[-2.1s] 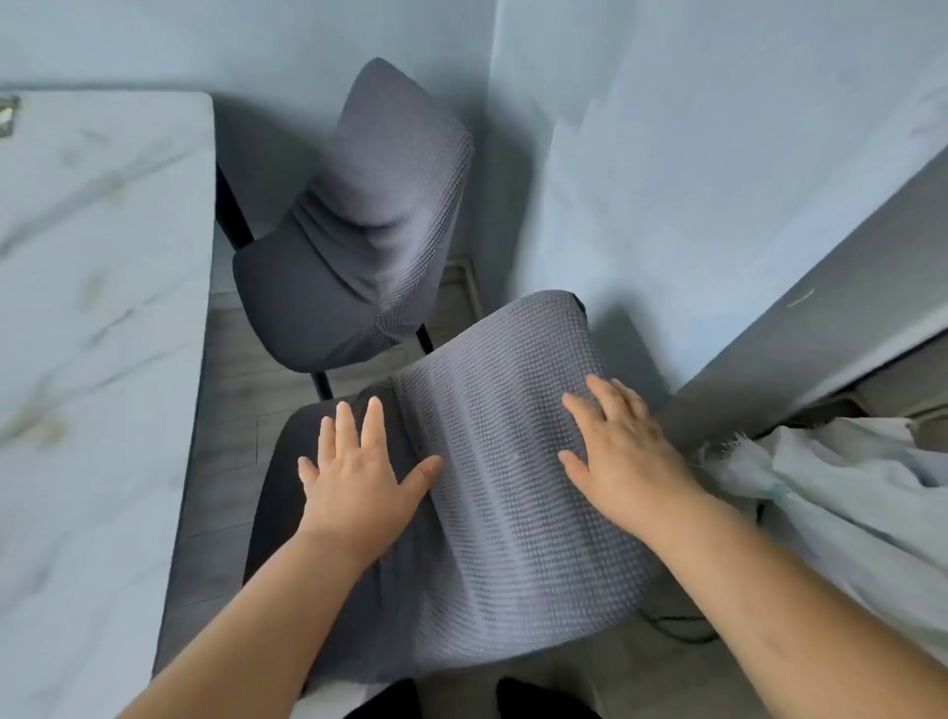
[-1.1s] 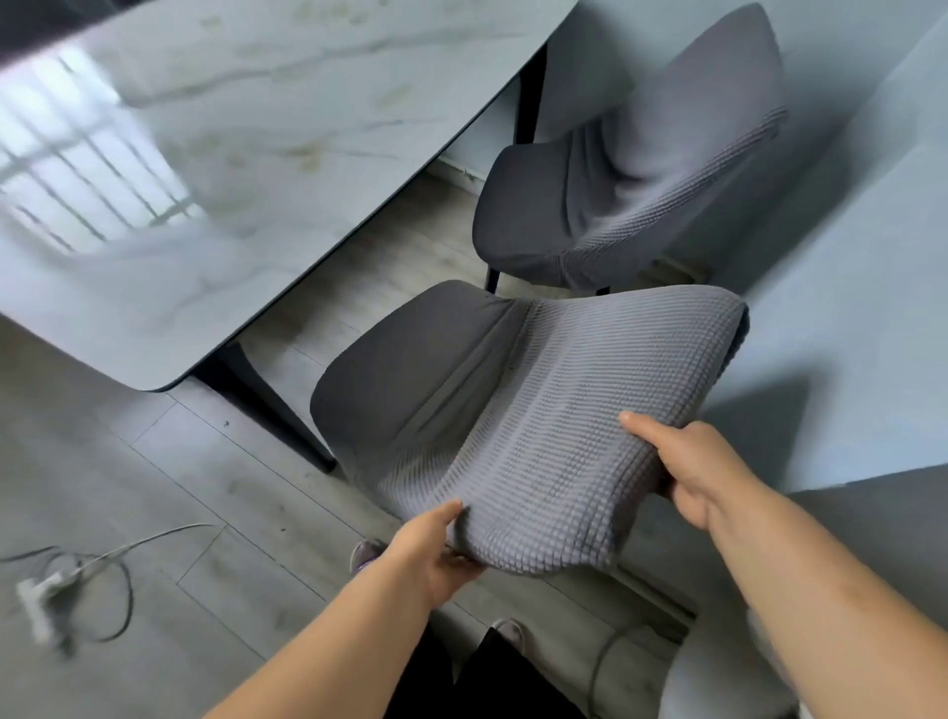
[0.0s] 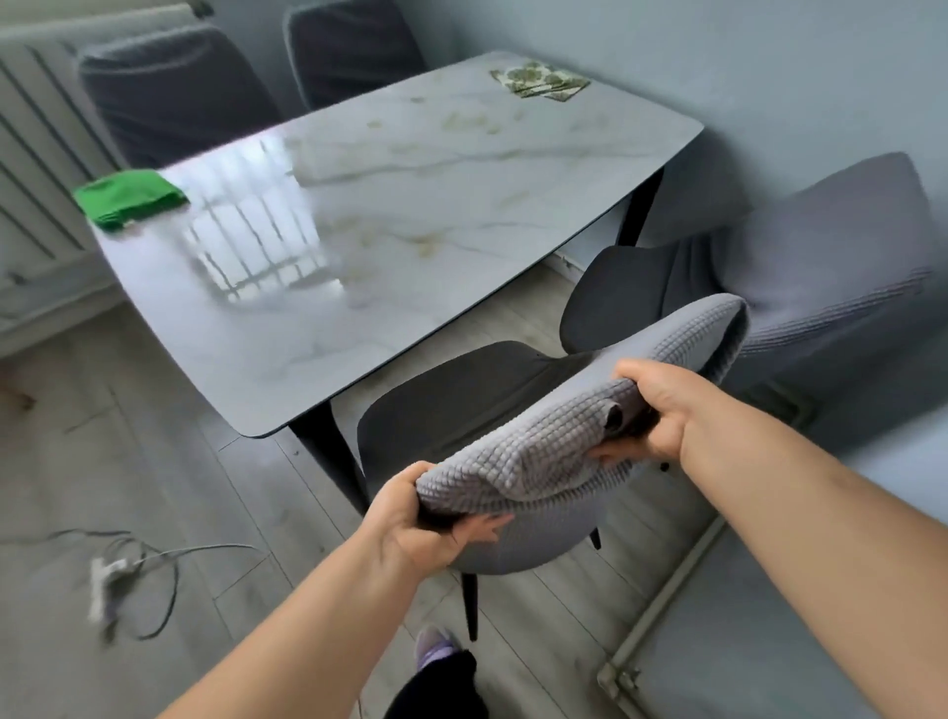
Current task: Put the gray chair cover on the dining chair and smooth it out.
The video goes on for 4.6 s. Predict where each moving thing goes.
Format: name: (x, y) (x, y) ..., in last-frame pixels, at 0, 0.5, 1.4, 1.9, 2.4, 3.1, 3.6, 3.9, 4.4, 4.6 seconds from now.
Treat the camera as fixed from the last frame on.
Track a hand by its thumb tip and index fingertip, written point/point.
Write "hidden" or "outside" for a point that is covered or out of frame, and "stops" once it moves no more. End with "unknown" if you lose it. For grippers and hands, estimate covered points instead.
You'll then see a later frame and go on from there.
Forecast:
gray covered dining chair: (541, 445) (528, 376) (505, 342) (502, 356) (507, 353) (590, 252) stops
gray covered dining chair: (770, 274) (770, 274) (770, 274) (770, 274) (770, 274) (770, 274) (770, 274) (774, 279) (736, 240) (710, 223)
left hand: (465, 472)/(487, 487) (425, 370)/(446, 393) (412, 389)/(408, 388) (405, 395)/(406, 393) (407, 348)/(405, 355) (645, 201)/(635, 198) (720, 231)/(707, 244) (732, 251)/(709, 273) (712, 252)/(725, 264) (700, 249)/(709, 267)
right hand: (599, 382)/(614, 403) (566, 304)/(568, 317) (518, 316)/(520, 311) (509, 334)/(507, 331) (559, 297)/(574, 311) (777, 211)/(784, 202) (892, 201)/(944, 208) (879, 216)/(889, 243) (804, 147)/(802, 179) (755, 125)/(754, 174)

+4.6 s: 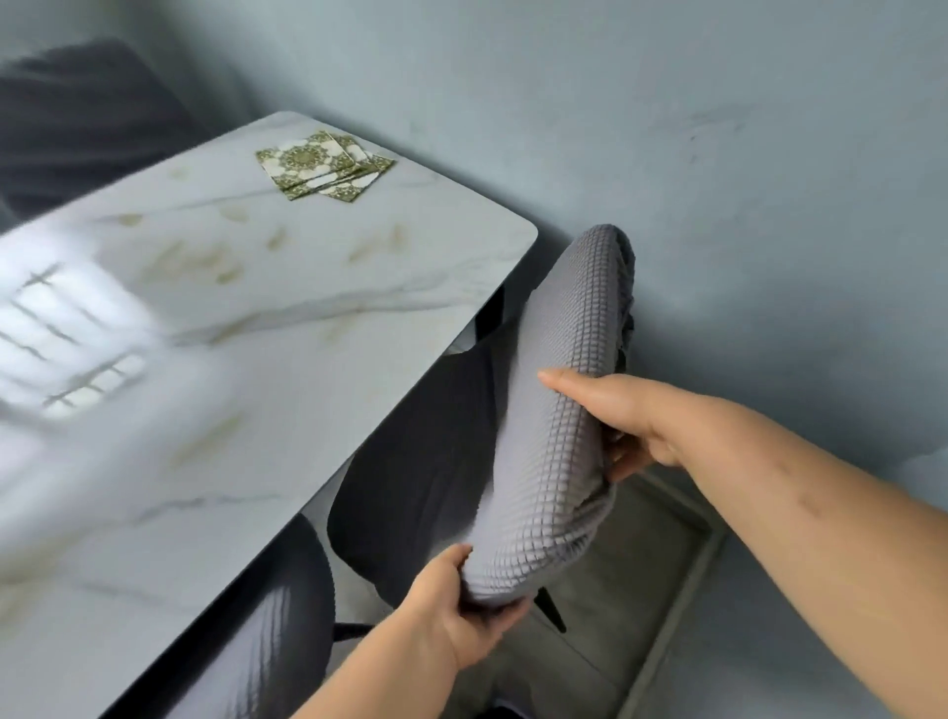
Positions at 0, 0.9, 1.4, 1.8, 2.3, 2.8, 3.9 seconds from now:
gray covered dining chair: (533, 430) (514, 402) (486, 402) (470, 405) (480, 431) (475, 416) (406, 439)
left hand: (486, 549)/(511, 562) (446, 528)/(463, 515) (370, 501)/(386, 500) (342, 501)/(359, 496) (364, 533)/(382, 526) (373, 515)/(382, 512) (84, 595)/(125, 580)
right hand: (531, 372)/(563, 406) (531, 335)/(528, 343) (506, 363)/(501, 370) (482, 376)/(481, 386) (506, 415)/(499, 415) (500, 392)/(497, 393) (297, 476)/(345, 413)

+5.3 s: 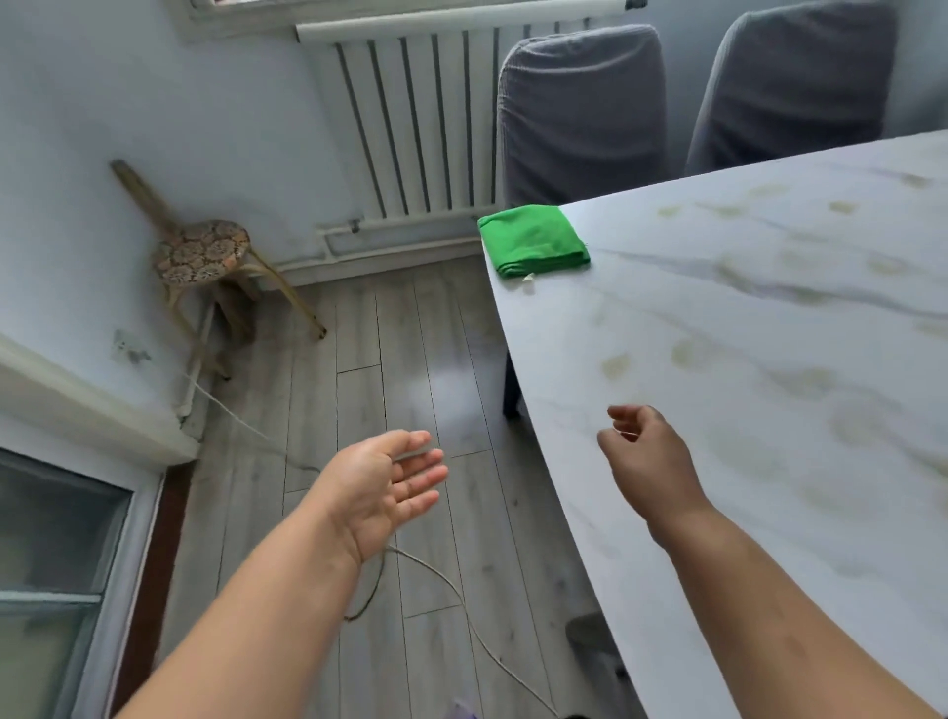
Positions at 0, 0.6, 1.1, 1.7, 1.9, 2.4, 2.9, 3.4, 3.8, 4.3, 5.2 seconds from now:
gray covered dining chair: (582, 119) (582, 119) (582, 119) (582, 119) (582, 119) (571, 138) (578, 136) (579, 146) (604, 142) (615, 150) (611, 149)
left hand: (420, 443)/(435, 441) (396, 211)/(405, 220) (399, 86)/(404, 94) (501, 24)/(500, 22) (520, 36)/(522, 40) (540, 65)/(545, 75) (554, 50)/(549, 68) (577, 71)/(585, 81) (617, 70)/(627, 77) (623, 94)/(636, 103) (614, 113)/(613, 126)
right hand: (608, 427)/(609, 405) (543, 243)/(549, 235) (501, 121)/(507, 117) (528, 90)/(534, 98) (532, 98)/(529, 107) (527, 118)/(526, 139) (526, 127)/(516, 139) (531, 131)/(520, 153) (545, 149)/(548, 145) (553, 176)/(558, 169) (552, 187)/(552, 187)

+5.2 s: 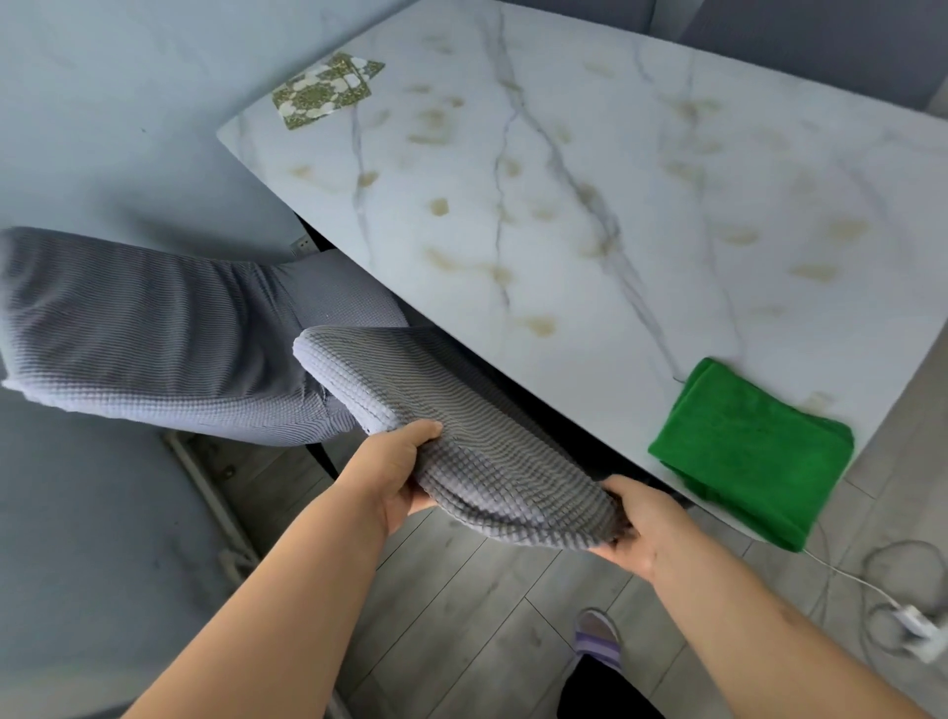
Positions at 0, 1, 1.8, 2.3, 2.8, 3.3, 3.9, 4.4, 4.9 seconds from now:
gray covered dining chair: (467, 437) (505, 495) stops
gray covered dining chair: (185, 341) (185, 341) (133, 305) (145, 279) (191, 276) (227, 228) (245, 236) (250, 246) (243, 235)
left hand: (446, 433)/(448, 438) (79, 309)/(32, 318) (66, 335)/(72, 344) (71, 256)/(96, 289) (136, 256)/(148, 255) (186, 192)/(190, 191) (204, 205)/(211, 203) (216, 219)/(224, 221) (191, 206)/(185, 219)
right hand: (591, 493)/(579, 500) (192, 345)/(223, 361) (148, 370)/(170, 394) (202, 342)/(190, 351) (251, 309)/(240, 318) (298, 258)/(288, 257) (311, 262)/(308, 270) (323, 272)/(318, 277) (289, 227)/(305, 244)

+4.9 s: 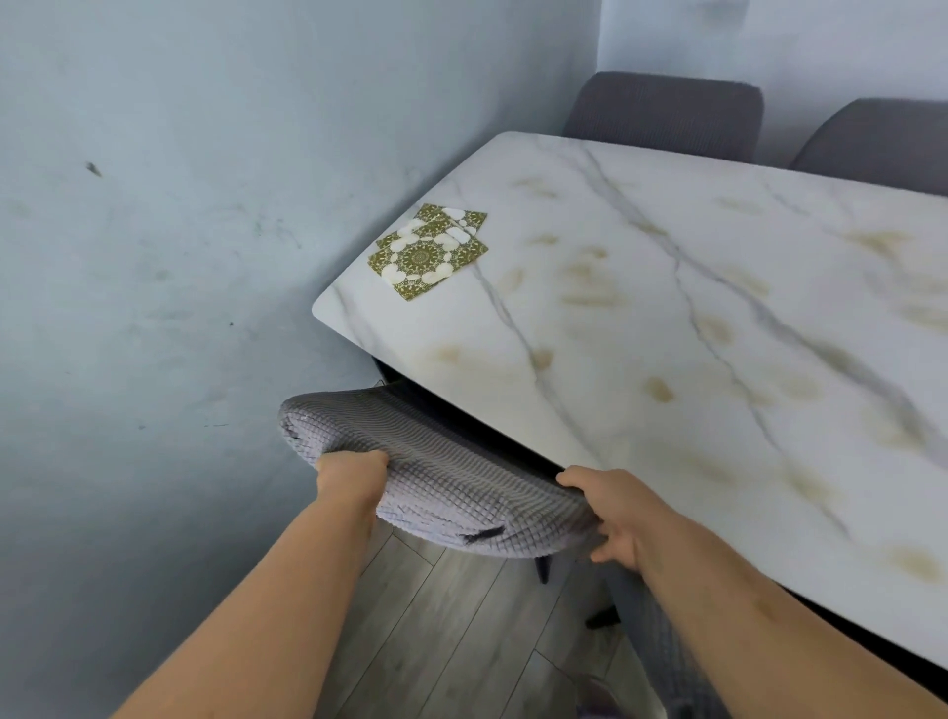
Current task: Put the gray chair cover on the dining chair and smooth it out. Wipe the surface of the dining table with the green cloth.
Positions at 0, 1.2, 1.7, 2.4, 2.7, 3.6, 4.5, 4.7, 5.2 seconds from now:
gray covered dining chair: (444, 474) (489, 454) (489, 454) (489, 454) (489, 454) (489, 454) (489, 454) hidden hidden
green cloth: hidden outside outside (616, 362) (541, 320) (492, 295) (496, 300) (502, 290) (507, 293)
stack of green floral mats: (427, 249) (427, 249) (427, 249) (427, 249) (427, 249) (427, 249) (427, 249) (433, 264) (437, 271)
left hand: (388, 458)/(357, 463) (885, 471)/(855, 434) (872, 466)/(849, 435) (591, 333)/(585, 312) (519, 327)/(516, 246) (475, 263)/(466, 254) (419, 260)/(414, 246) (411, 249)/(400, 236) (420, 249)/(403, 243)
right hand: (556, 481)/(561, 490) outside outside (664, 336)/(646, 320) (565, 288)/(540, 275) (528, 269)/(536, 269) (468, 287)/(496, 271) (476, 278)/(504, 261) (479, 279)/(506, 268)

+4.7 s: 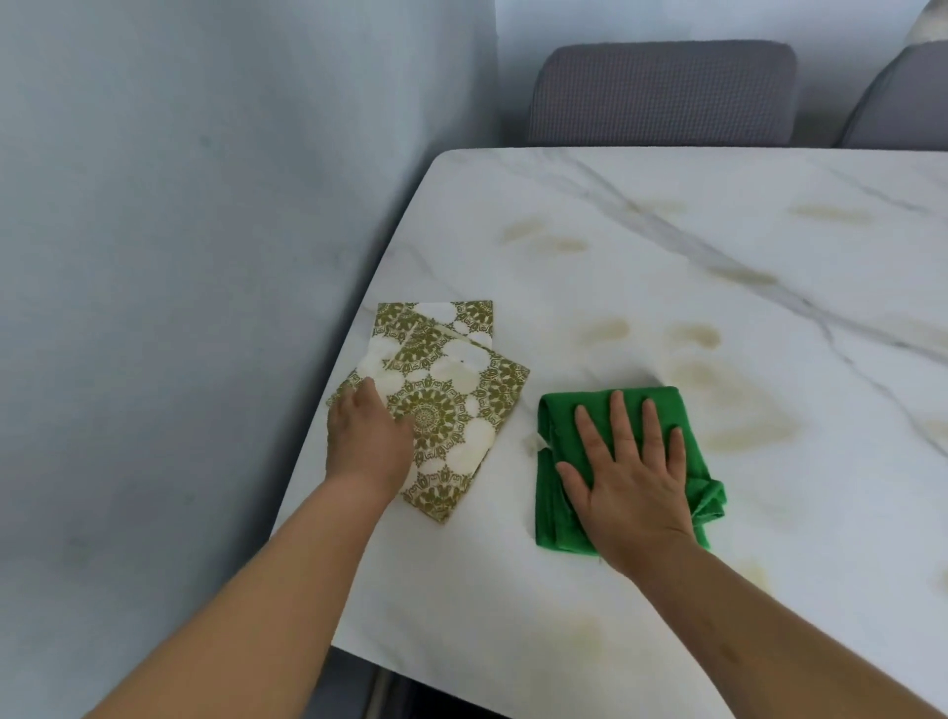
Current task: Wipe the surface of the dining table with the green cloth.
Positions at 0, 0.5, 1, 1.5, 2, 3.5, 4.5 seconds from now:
green cloth: (622, 468) (624, 465) (621, 460) (462, 379) (431, 315) (458, 303) (507, 627)
stack of green floral mats: (432, 403) (437, 408) (396, 353) (298, 289) (294, 248) (287, 296) (329, 479)
left hand: (407, 412)/(372, 387) (418, 401)/(376, 390) (350, 343)/(342, 345) (236, 306)/(240, 278) (219, 270)/(225, 241) (201, 323)/(204, 280) (255, 573)/(256, 506)
right hand: (566, 458)/(588, 402) (566, 453)/(586, 405) (582, 456)/(581, 413) (412, 383)/(418, 337) (385, 313)/(394, 278) (416, 307)/(425, 273) outside/(436, 623)

